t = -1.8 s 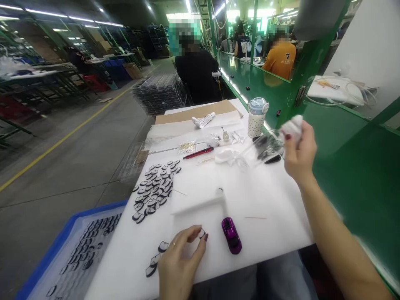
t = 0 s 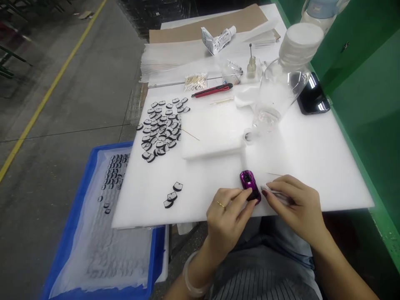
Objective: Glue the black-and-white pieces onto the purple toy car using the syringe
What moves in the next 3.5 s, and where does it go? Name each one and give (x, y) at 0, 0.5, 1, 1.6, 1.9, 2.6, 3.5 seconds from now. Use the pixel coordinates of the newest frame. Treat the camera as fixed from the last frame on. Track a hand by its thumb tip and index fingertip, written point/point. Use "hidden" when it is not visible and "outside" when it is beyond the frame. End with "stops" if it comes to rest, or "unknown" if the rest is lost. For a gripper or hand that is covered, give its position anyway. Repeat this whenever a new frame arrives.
purple toy car: (250, 186) (249, 187) (249, 186) (248, 186) (251, 189) (302, 170) outside
white wiping cloth: (274, 193) (269, 194) (267, 194) (256, 190) (293, 178) (317, 162) (317, 162)
left hand: (250, 198)/(254, 189) (245, 194)/(250, 184) (246, 192)/(250, 183) (250, 199)/(251, 183) (251, 199)/(252, 186) (240, 200)/(247, 195) (250, 205)/(259, 204)
right hand: (266, 191)/(263, 190) (263, 192)/(261, 190) (261, 191)/(260, 193) (260, 199)/(255, 192) (295, 185)/(290, 180) (302, 178)/(300, 161) (283, 113)/(292, 91)

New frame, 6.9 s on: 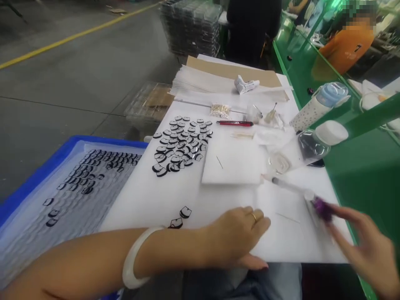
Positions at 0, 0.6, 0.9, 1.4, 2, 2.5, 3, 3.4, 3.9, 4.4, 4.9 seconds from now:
purple toy car: (327, 188) (254, 224) (254, 230) (254, 226) (254, 226) (254, 226) (254, 226) (259, 225) stops
clear glue syringe: (288, 186) (284, 194) (290, 196) (314, 193) (302, 193) (301, 225) (308, 192) (322, 195) (325, 226) (313, 222) (313, 225)
left hand: (266, 272)/(260, 229) (253, 251)/(249, 233) (252, 248)/(258, 219) (246, 194)/(248, 182) (243, 185)/(247, 184) (242, 186)/(246, 186) (241, 184)/(245, 185) (258, 248)/(262, 220) (262, 241)/(262, 210) (264, 239)/(262, 209) (265, 237)/(263, 212)

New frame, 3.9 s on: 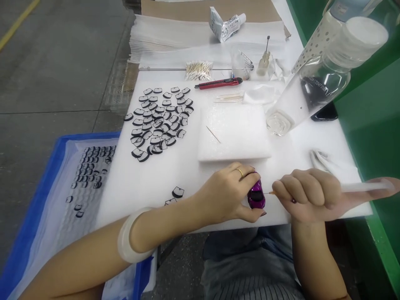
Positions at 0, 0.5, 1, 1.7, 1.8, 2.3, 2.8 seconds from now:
clear glue syringe: (338, 188) (325, 187) (325, 189) (327, 201) (329, 218) (331, 227) (331, 225)
left hand: (262, 208)/(260, 178) (263, 206)/(260, 177) (264, 204)/(261, 180) (265, 203)/(261, 178) (265, 201)/(262, 177) (269, 201)/(262, 177) (279, 205)/(261, 179)
right hand: (356, 188)/(330, 202) (329, 191)/(312, 197) (367, 173)/(314, 198) (322, 199)/(310, 206) (336, 212)/(313, 220) (331, 223)/(313, 232) (342, 217)/(321, 237)

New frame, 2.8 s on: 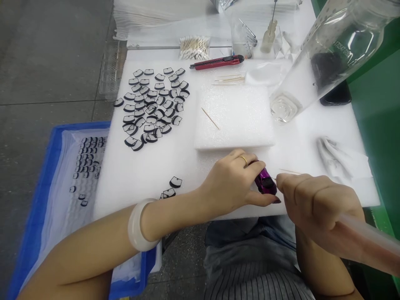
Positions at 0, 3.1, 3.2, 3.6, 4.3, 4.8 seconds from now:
purple toy car: (265, 181) (257, 179) stops
clear plastic bottle with white cap: (329, 62) (377, 62) (396, 59) outside (381, 77) (381, 77)
white wiping cloth: (342, 161) (347, 100) (354, 99) outside (250, 192) (251, 195)
clear glue syringe: (342, 218) (289, 129) stops
small black-and-white piece: (176, 182) hidden hidden (275, 225) (246, 210) (248, 212)
left hand: (283, 196)/(264, 169) (319, 253)/(304, 261) (324, 255)/(307, 262) (290, 245)/(285, 215) (247, 212)/(250, 191) (251, 211)/(251, 194)
right hand: (365, 212)/(329, 230) outside/(391, 56) outside/(380, 68) unknown

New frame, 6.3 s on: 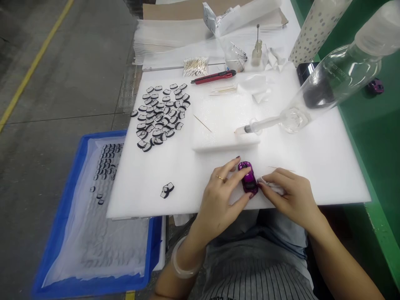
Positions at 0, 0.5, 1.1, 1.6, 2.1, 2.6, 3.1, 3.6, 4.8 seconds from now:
purple toy car: (248, 178) (249, 177) (255, 180) (315, 204) outside outside hidden hidden hidden
purple toy car: (375, 87) (375, 87) (375, 87) (375, 87) outside (263, 184) (258, 192) (265, 190) (264, 188)
white wiping cloth: (265, 182) (261, 182) (323, 150) stops
clear glue syringe: (261, 125) (261, 125) (261, 125) (261, 125) (261, 125) (261, 125) (287, 121) hidden (335, 197)
left hand: (248, 189)/(252, 169) (250, 191)/(252, 168) (237, 179)/(245, 167) (242, 183)/(246, 178) unknown
right hand: (265, 182)/(264, 185) (266, 189)/(260, 185) (251, 182)/(254, 168) outside (398, 115)/(394, 125) (279, 182)/(274, 178) (268, 129)/(252, 134) unknown

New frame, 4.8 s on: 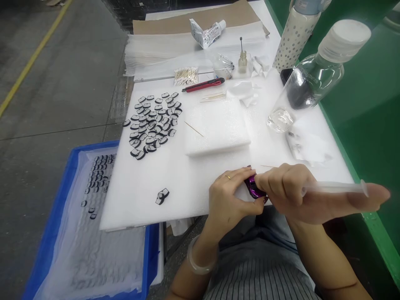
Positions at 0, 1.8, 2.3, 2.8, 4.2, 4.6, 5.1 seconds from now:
purple toy car: (255, 186) (251, 177) stops
white wiping cloth: (308, 148) hidden hidden (332, 188) (259, 195) (275, 178) (269, 184)
clear glue syringe: (316, 187) (252, 122) stops
small black-and-white piece: (160, 199) (156, 200) (152, 202) hidden (245, 192) (251, 185) (253, 183)
left hand: (257, 195)/(257, 173) (163, 195)/(157, 188) (154, 200)/(152, 196) (154, 206)/(156, 200) (240, 199)/(246, 187) (252, 189)/(249, 181) (252, 185)/(253, 174)

